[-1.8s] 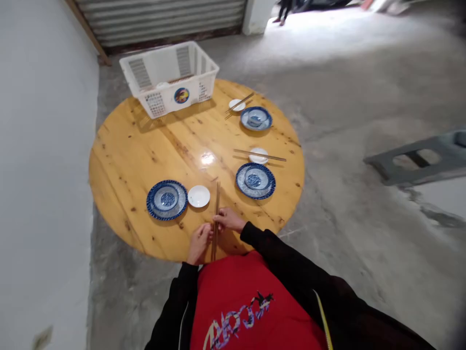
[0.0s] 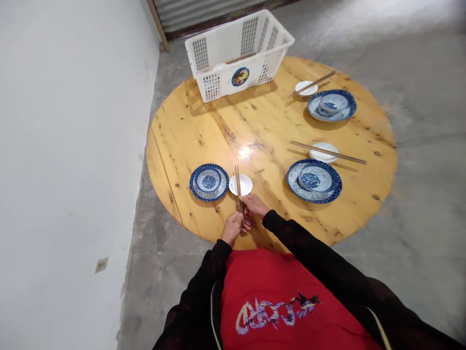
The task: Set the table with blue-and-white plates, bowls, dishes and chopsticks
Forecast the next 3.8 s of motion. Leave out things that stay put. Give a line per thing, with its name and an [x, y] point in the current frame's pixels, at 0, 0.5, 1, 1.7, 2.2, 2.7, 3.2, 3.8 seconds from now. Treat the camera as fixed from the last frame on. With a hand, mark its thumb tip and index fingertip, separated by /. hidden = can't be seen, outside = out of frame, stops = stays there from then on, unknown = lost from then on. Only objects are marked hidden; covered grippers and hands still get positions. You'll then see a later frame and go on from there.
pair of wooden chopsticks: [239, 192] [239, 191] [239, 190] [240, 187] [240, 185] [252, 187] stops
right hand: [239, 196]/[239, 206] [239, 195]/[241, 205] [240, 197]/[245, 207] [240, 200]/[242, 208] [238, 198]/[241, 205] [261, 197]/[265, 210] [343, 242]/[344, 253] outside

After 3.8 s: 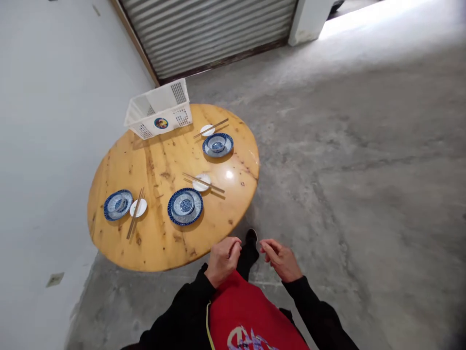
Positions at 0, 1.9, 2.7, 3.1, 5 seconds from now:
blue-and-white plate: hidden [181, 112] [181, 112] [181, 112] [174, 104]
left hand: [238, 244]/[244, 246] [250, 87]/[252, 87] [214, 88]/[215, 91] [200, 90]/[200, 94] [177, 111]/[179, 109]
right hand: [262, 244]/[260, 249] [258, 85]/[260, 94] [214, 74]/[216, 83] [177, 88]/[180, 90] [177, 99]/[177, 95]

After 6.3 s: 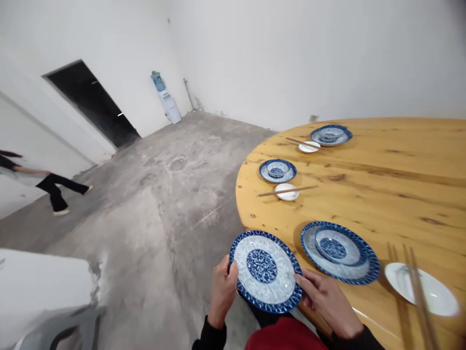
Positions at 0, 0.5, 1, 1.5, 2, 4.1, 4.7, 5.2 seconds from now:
blue-and-white plate: [265, 271] [216, 190] [216, 146] [245, 123] [274, 100] outside outside outside
left hand: [235, 262]/[235, 273] [203, 187]/[203, 195] [209, 142]/[208, 148] [240, 118]/[238, 125] [274, 95]/[274, 101] outside unknown
right hand: [290, 276]/[300, 293] [232, 190]/[236, 199] [225, 149]/[226, 157] [251, 130]/[250, 133] [279, 109]/[276, 110] unknown

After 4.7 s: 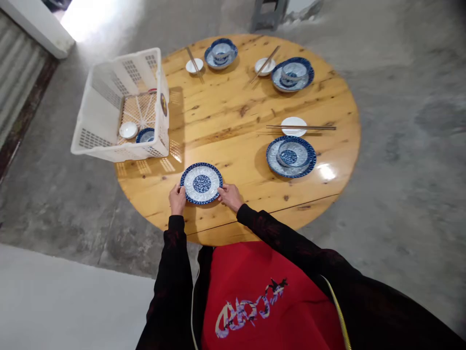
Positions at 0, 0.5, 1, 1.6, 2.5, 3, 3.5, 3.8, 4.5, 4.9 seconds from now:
right hand: [218, 189]/[218, 195] [216, 188]/[215, 193] [214, 189]/[214, 194] [213, 190]/[213, 195] [216, 189]/[218, 196] [244, 215]/[246, 219] [353, 219]/[344, 223] [417, 206]/[399, 210] [449, 118]/[431, 131] [452, 32]/[433, 51]

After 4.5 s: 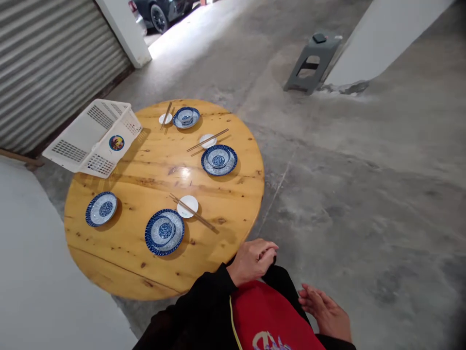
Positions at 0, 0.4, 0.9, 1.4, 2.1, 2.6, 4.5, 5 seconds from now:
blue-and-white bowl: [98, 162] [98, 162] [98, 162] [98, 162] [98, 162] [98, 162] [106, 163] [90, 86]
left hand: [271, 252]/[279, 253] [310, 183]/[316, 184] [291, 125]/[294, 125] [254, 94]/[256, 94] [213, 67]/[212, 69] [175, 78]/[175, 79] [114, 162]/[115, 169] [100, 92]/[108, 99]
right hand: [306, 285]/[302, 286] [362, 198]/[356, 205] [308, 121]/[303, 132] [269, 98]/[270, 107] [213, 63]/[215, 75] [178, 74]/[182, 83] [106, 165]/[111, 168] unknown

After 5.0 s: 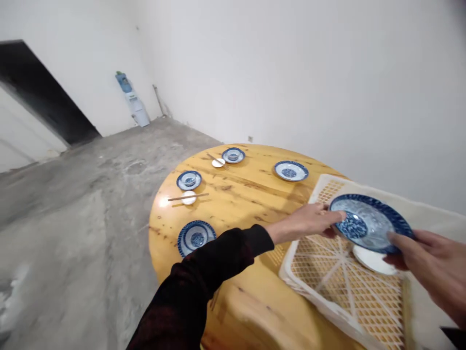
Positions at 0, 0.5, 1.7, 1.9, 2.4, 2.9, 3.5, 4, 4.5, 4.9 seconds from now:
blue-and-white bowl: [370, 223] [127, 301] [115, 194] [124, 183] [143, 162] [168, 141] [198, 125] [228, 120] [255, 119] [279, 117]
left hand: [345, 226]/[330, 230] [123, 297]/[141, 285] unknown

